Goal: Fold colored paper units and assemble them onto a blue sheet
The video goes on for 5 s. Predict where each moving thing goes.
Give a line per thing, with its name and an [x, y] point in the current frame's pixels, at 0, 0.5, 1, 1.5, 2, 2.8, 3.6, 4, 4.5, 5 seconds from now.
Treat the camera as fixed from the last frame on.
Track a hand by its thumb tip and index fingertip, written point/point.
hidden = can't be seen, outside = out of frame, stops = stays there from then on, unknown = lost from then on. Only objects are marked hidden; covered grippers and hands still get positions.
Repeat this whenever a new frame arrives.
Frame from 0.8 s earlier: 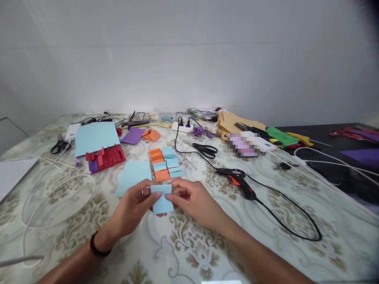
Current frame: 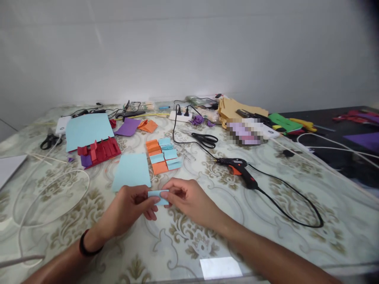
small light blue folded paper: [158, 196] [154, 193] [157, 198] [159, 197] [163, 205] [160, 191] [158, 196] [149, 192] [154, 199] [157, 191]
left hand: [161, 197]/[155, 210] [153, 192]/[150, 197] [157, 199]/[161, 200] [157, 196]/[158, 206] [159, 202]/[157, 221] [155, 194]/[155, 190] [157, 197]/[154, 205] [150, 190]/[152, 195] [156, 200]/[151, 207] [155, 204]/[155, 196]
right hand: [155, 196]/[161, 198] [156, 199]/[161, 201] [160, 197]/[162, 203] [161, 193]/[168, 200] [159, 199]/[162, 202] [161, 190]/[174, 201] [164, 196]/[174, 199] [167, 207]/[154, 198] [160, 216]/[161, 209] [161, 197]/[165, 198]

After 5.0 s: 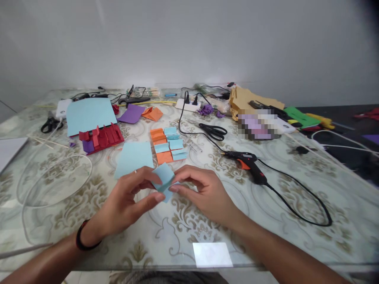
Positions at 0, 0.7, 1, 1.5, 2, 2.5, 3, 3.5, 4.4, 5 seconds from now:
small light blue folded paper: [163, 181] [164, 182] [163, 185] [163, 188] [163, 190] [164, 191] [164, 188] [161, 198] [163, 211] [161, 203]
left hand: [161, 193]/[161, 186] [159, 188]/[161, 186] [162, 190]/[160, 159] [165, 191]/[152, 196] [167, 194]/[156, 195] [168, 196]/[158, 198] [162, 190]/[165, 188] [165, 202]/[171, 198] [168, 210]/[167, 212] [165, 206]/[167, 206]
right hand: [167, 187]/[172, 188] [169, 180]/[170, 178] [166, 184]/[172, 189] [164, 186]/[172, 192] [165, 185]/[173, 194] [166, 185]/[173, 197] [169, 191]/[172, 192] [165, 204]/[173, 206] [166, 217]/[172, 219] [162, 207]/[170, 211]

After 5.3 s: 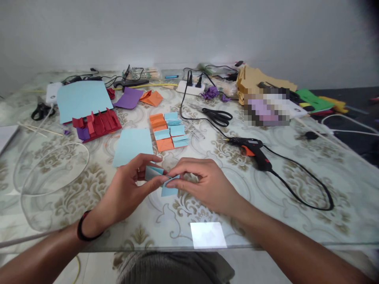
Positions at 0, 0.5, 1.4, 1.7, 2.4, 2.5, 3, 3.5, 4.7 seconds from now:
small light blue folded paper: [163, 181] [165, 181] [164, 182] [162, 174] [162, 174] [162, 174] [161, 181] [163, 183] [168, 188]
left hand: [164, 176]/[161, 163] [165, 180]/[166, 178] [166, 182]/[167, 185] [165, 175]/[162, 186] [165, 176]/[163, 187] [165, 176]/[162, 187] [166, 178]/[164, 184] [164, 177]/[156, 188] [166, 186]/[167, 190]
right hand: [164, 181]/[165, 180] [168, 176]/[170, 176] [170, 179]/[176, 186] [162, 183]/[169, 186] [162, 186]/[164, 192] [162, 187]/[163, 192] [163, 195]/[173, 200] [167, 179]/[171, 186] [170, 187]/[172, 186]

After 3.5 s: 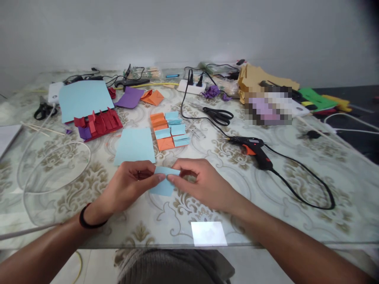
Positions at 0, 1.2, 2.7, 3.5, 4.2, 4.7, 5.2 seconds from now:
small light blue folded paper: [164, 181] [168, 186] [171, 187] [159, 169] [161, 180] [156, 169] [159, 176]
left hand: [164, 175]/[156, 186] [166, 184]/[167, 187] [162, 190]/[163, 188] [157, 163]/[153, 166] [162, 173]/[157, 175] [153, 164]/[141, 171] [166, 182]/[156, 167]
right hand: [167, 177]/[171, 184] [170, 185]/[173, 184] [172, 189]/[174, 189] [174, 185]/[166, 178] [169, 198]/[165, 192] [174, 181]/[181, 183] [169, 192]/[166, 191]

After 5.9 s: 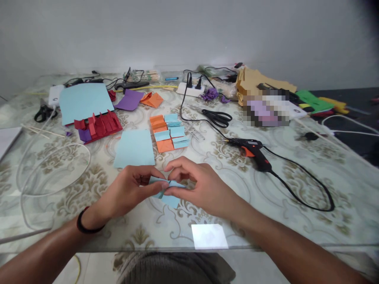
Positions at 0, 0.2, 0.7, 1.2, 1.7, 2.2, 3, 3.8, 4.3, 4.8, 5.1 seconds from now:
small light blue folded paper: [166, 190] [165, 190] [165, 185] [165, 186] [165, 180] [165, 181] [160, 180] [159, 178] [159, 178] [164, 175] [166, 173]
left hand: [168, 184]/[167, 186] [166, 185]/[166, 187] [165, 179]/[166, 179] [164, 179]/[166, 180] [164, 177]/[166, 177] [163, 178]/[165, 179] [161, 172]/[160, 175] [161, 170]/[158, 172] [161, 172]/[158, 172] [161, 171]/[158, 173] [162, 172]/[156, 178]
right hand: [164, 192]/[164, 174] [161, 196]/[161, 169] [167, 176]/[169, 178] [164, 179]/[165, 173] [167, 174]/[172, 180] [165, 177]/[169, 178] [158, 182]/[168, 186] [159, 186]/[168, 193] [158, 189]/[168, 193] unknown

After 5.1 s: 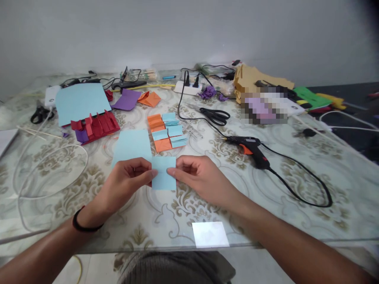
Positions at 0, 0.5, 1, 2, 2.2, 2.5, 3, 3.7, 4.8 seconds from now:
small light blue folded paper: [163, 173] [164, 182] [166, 182] [161, 182] [162, 182] [163, 179] [158, 178] [159, 179] [160, 171]
left hand: [160, 171]/[154, 178] [162, 178]/[146, 194] [162, 181]/[157, 190] [161, 183]/[166, 186] [162, 181]/[167, 185] [158, 179]/[165, 170] [165, 187]/[161, 158] [164, 183]/[162, 189] [161, 183]/[158, 188]
right hand: [163, 171]/[179, 180] [161, 175]/[172, 186] [166, 178]/[166, 179] [163, 180]/[165, 181] [164, 178]/[165, 180] [172, 175]/[170, 179] [182, 178]/[167, 187] [168, 186]/[172, 190] [165, 181]/[176, 185]

